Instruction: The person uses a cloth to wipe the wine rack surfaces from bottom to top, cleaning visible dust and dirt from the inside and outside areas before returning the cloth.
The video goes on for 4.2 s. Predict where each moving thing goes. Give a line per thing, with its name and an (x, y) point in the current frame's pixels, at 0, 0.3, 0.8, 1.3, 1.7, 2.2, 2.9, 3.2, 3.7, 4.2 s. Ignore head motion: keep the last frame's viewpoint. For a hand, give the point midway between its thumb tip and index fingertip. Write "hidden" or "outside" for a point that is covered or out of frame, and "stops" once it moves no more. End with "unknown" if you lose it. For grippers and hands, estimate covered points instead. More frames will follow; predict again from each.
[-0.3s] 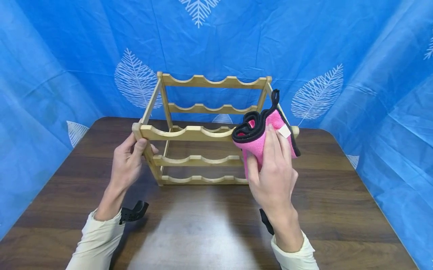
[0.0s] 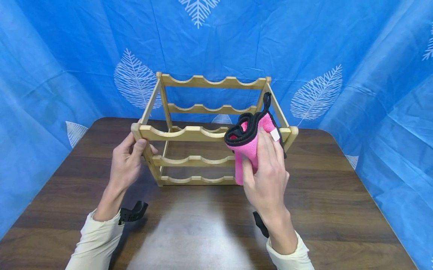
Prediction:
pink cloth with black trim: (253, 141) (245, 140) (229, 139) (207, 147) (263, 141) (288, 123) (256, 130) (236, 139) (243, 132) (241, 134)
right hand: (253, 140) (247, 144) (222, 148) (210, 154) (274, 143) (288, 130) (247, 141) (231, 149) (230, 142) (233, 145)

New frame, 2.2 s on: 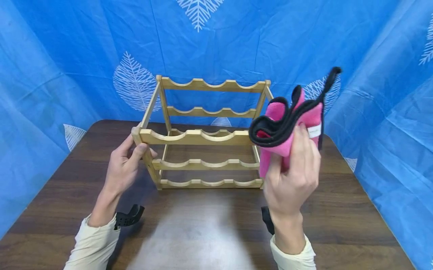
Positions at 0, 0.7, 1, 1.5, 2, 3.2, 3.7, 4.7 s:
pink cloth with black trim: (289, 125) (256, 133) (237, 141) (244, 135) (242, 136) (181, 144) (185, 141) (212, 141)
right hand: (289, 132) (247, 144) (232, 152) (230, 144) (233, 147) (164, 163) (168, 157) (205, 149)

